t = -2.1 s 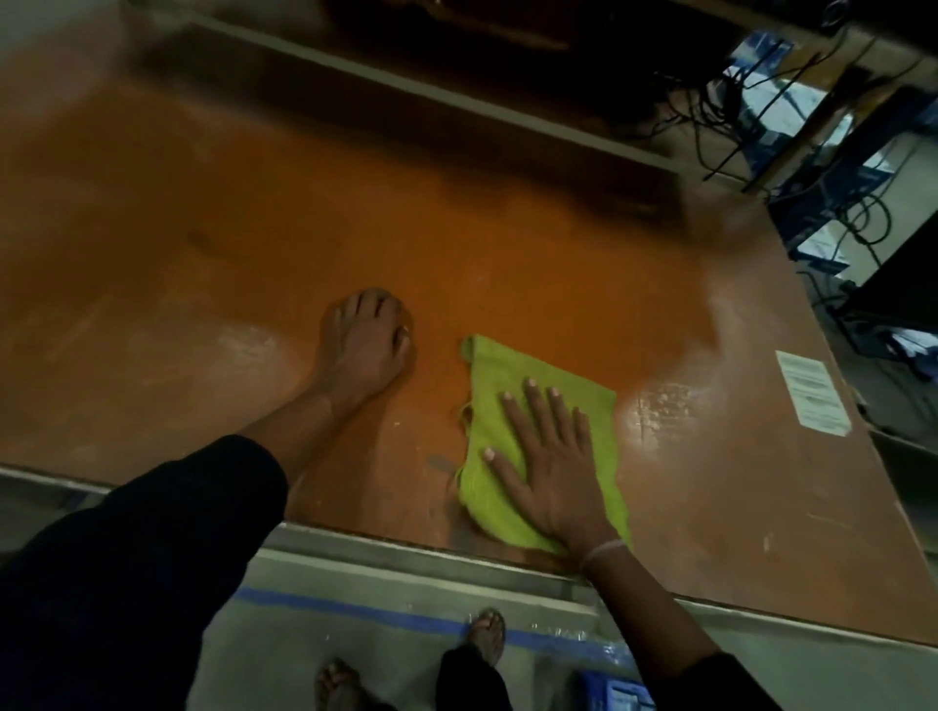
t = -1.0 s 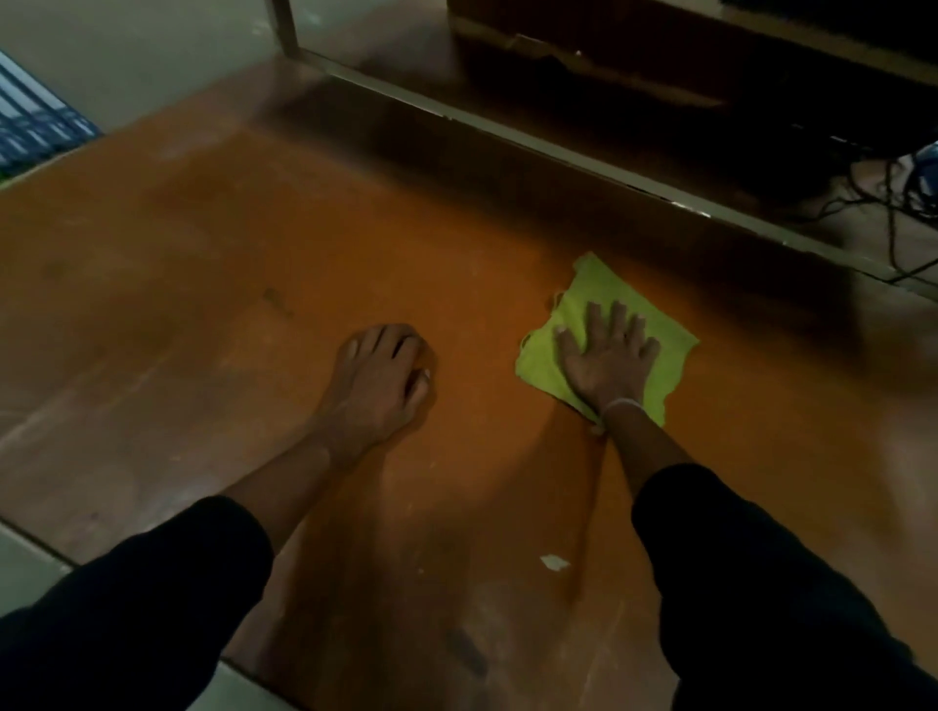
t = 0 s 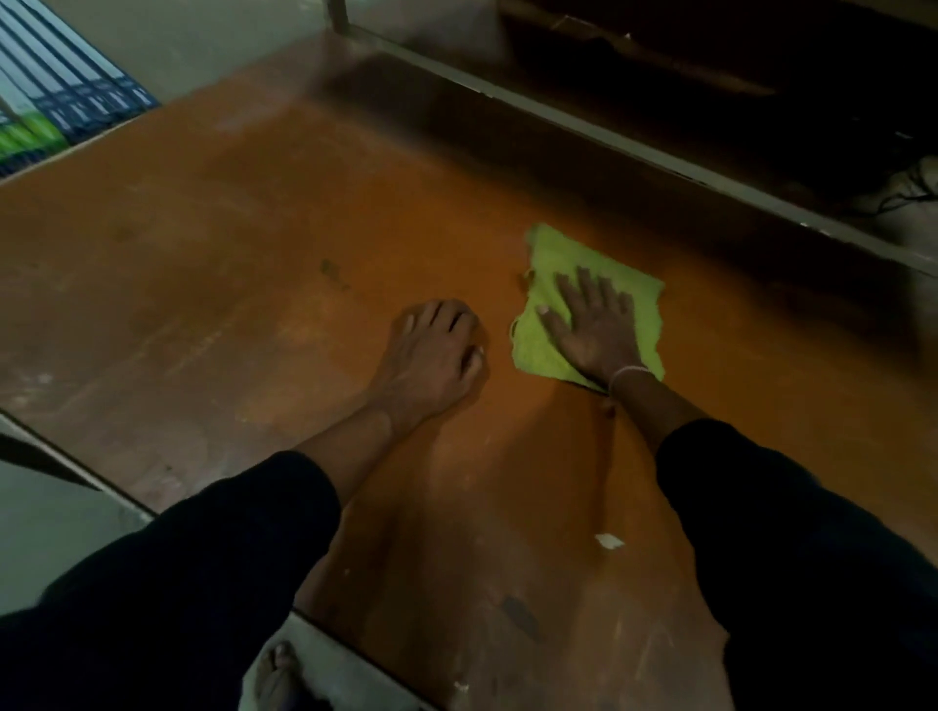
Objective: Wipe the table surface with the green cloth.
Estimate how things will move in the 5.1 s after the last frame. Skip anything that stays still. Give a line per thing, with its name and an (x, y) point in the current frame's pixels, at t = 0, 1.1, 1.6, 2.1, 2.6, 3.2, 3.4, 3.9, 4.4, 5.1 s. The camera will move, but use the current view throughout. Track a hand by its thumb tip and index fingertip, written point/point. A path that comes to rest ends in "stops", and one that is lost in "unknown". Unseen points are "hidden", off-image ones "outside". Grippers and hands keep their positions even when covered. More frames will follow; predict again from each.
green cloth: (589, 311) (483, 428) (342, 515) (399, 437) (411, 323) (452, 216) (451, 200) (409, 232) (370, 288) (164, 368)
left hand: (477, 348)/(469, 328) (363, 325)/(362, 306) (336, 316)/(342, 297) (282, 280)/(289, 264) (296, 267)/(303, 250) (306, 260)/(311, 241) (306, 259)/(313, 239) (303, 258)/(308, 240) (280, 256)/(295, 239) (178, 216)/(194, 213)
right hand: (547, 306)/(568, 274) (430, 410)/(486, 369) (293, 526)/(321, 445) (344, 428)/(398, 380) (361, 317)/(393, 276) (409, 203)/(445, 188) (411, 190)/(443, 177) (366, 226)/(395, 200) (322, 274)/(373, 246) (121, 367)/(160, 304)

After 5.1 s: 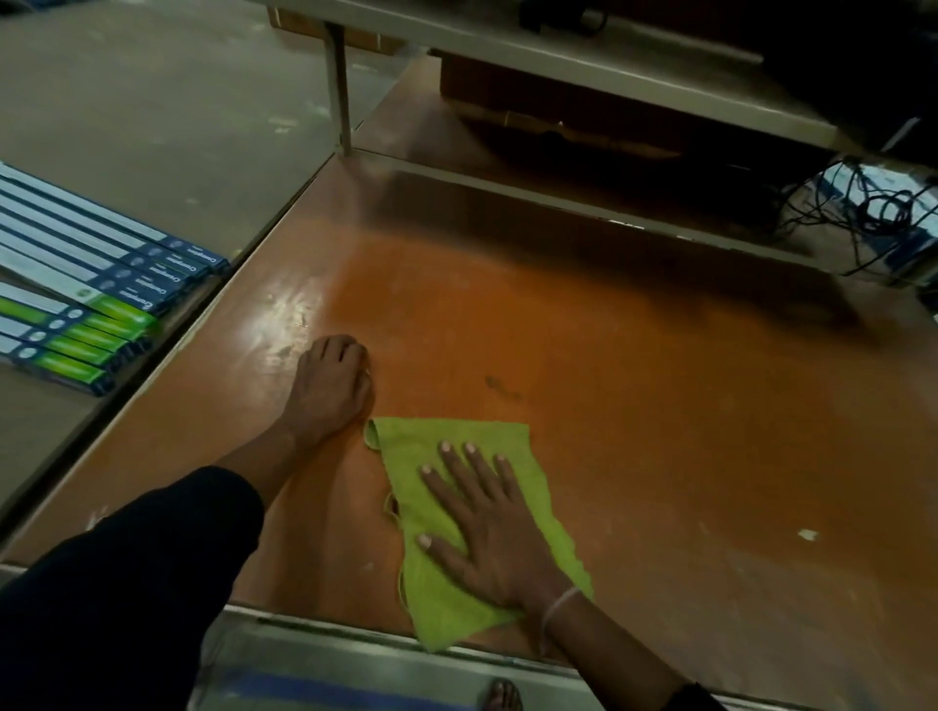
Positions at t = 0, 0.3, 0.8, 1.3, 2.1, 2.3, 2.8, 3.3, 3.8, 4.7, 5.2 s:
green cloth: (472, 520) (464, 525) (454, 484) (465, 371) (429, 272) (408, 263) (390, 261) (422, 310) (409, 383) (200, 492) (164, 432)
left hand: (363, 374)/(355, 365) (348, 369)/(341, 360) (339, 345)/(336, 338) (343, 331)/(342, 320) (347, 329)/(345, 313) (345, 330)/(344, 313) (345, 329)/(345, 312) (341, 329)/(338, 313) (288, 358)/(288, 345) (78, 398)/(100, 375) (14, 402)/(36, 382)
right hand: (429, 533)/(434, 464) (406, 533)/(427, 462) (407, 485)/(421, 426) (422, 367)/(443, 331) (394, 276)/(401, 251) (372, 265)/(382, 242) (357, 261)/(362, 238) (385, 309)/(397, 280) (360, 378)/(396, 343) (138, 521)/(155, 453) (104, 469)/(106, 415)

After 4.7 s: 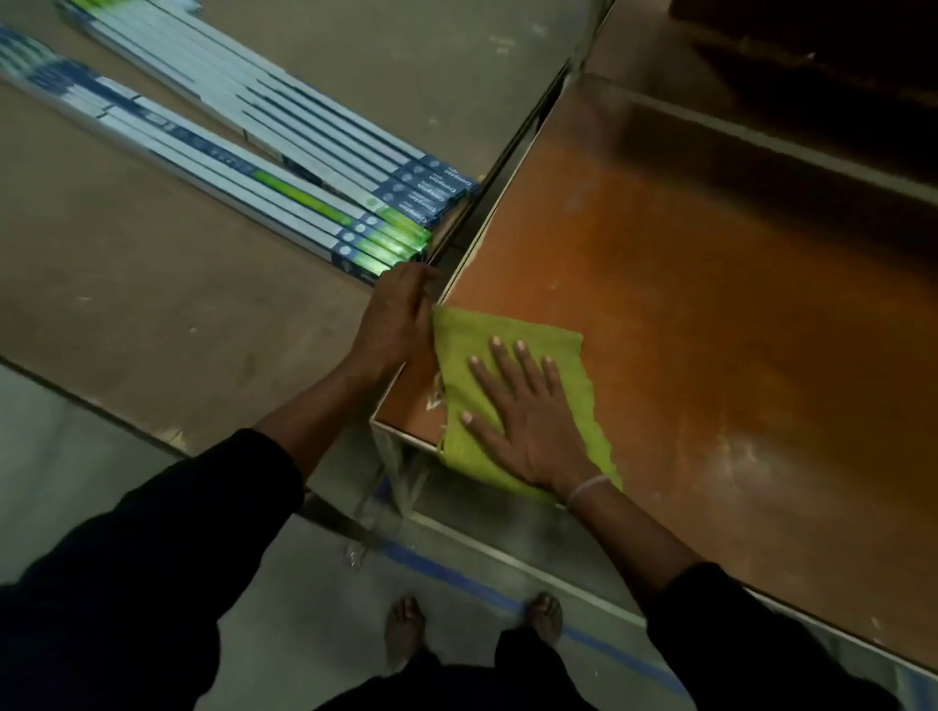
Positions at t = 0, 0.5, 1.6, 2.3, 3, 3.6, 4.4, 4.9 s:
green cloth: (520, 399) (475, 340) (554, 188) (595, 317) (605, 366) (692, 348) outside outside
left hand: (422, 299)/(433, 282) (383, 294)/(393, 280) (484, 315)/(474, 276) (488, 322)/(476, 295) (560, 343)/(560, 329) (644, 266)/(644, 269) (927, 468)/outside outside
right hand: (473, 413)/(481, 358) (433, 363)/(428, 317) (522, 182)/(536, 166) (548, 317)/(573, 280) (655, 383)/(655, 382) (786, 333)/(790, 337) outside outside

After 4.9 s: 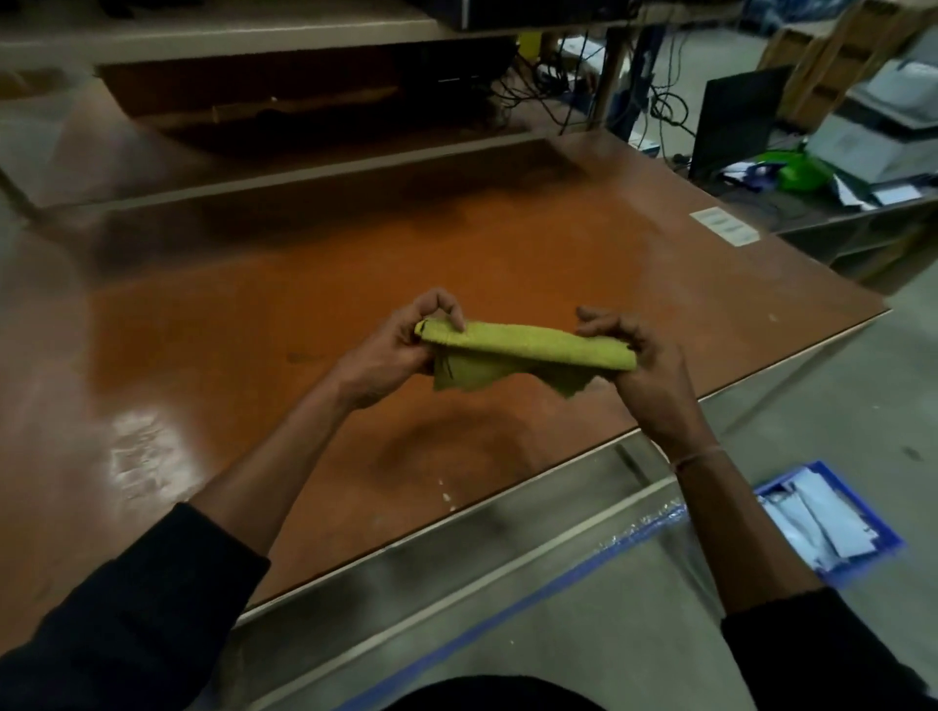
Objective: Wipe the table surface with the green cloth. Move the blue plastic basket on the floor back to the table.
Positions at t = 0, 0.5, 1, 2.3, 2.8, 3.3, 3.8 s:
green cloth: (525, 355) (640, 379) (730, 343) (810, 303) (779, 305) (781, 309) (766, 293)
left hand: (450, 340)/(458, 329) (569, 322)/(574, 330) (691, 301)/(665, 311) (806, 292)/(820, 274) (785, 283)/(794, 264) (781, 289)/(791, 276) (915, 299)/(916, 290)
right hand: (592, 359)/(586, 335) (739, 391)/(714, 381) (775, 332)/(793, 335) (891, 305)/(878, 291) (818, 293)/(819, 289) (812, 306)/(819, 303) outside

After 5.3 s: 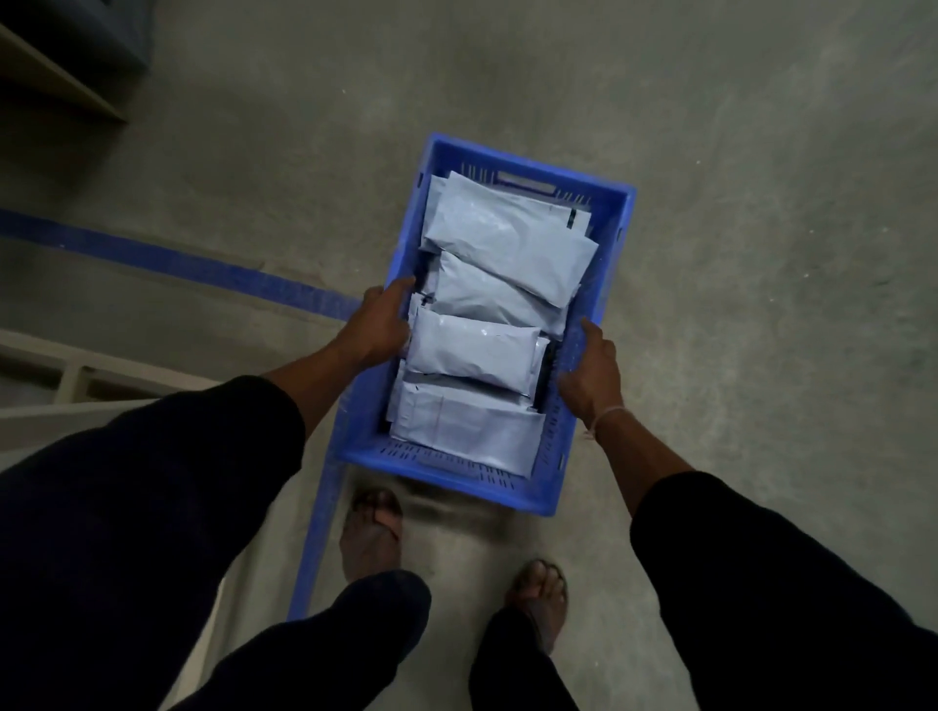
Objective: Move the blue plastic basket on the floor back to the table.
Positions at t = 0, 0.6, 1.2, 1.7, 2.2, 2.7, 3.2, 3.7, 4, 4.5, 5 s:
blue plastic basket of white packets: (488, 325) (495, 351) hidden hidden hidden hidden hidden hidden hidden hidden hidden
left hand: (397, 326)/(406, 281) (370, 348)/(391, 294) unknown
right hand: (564, 375)/(587, 324) (609, 382)/(628, 308) unknown

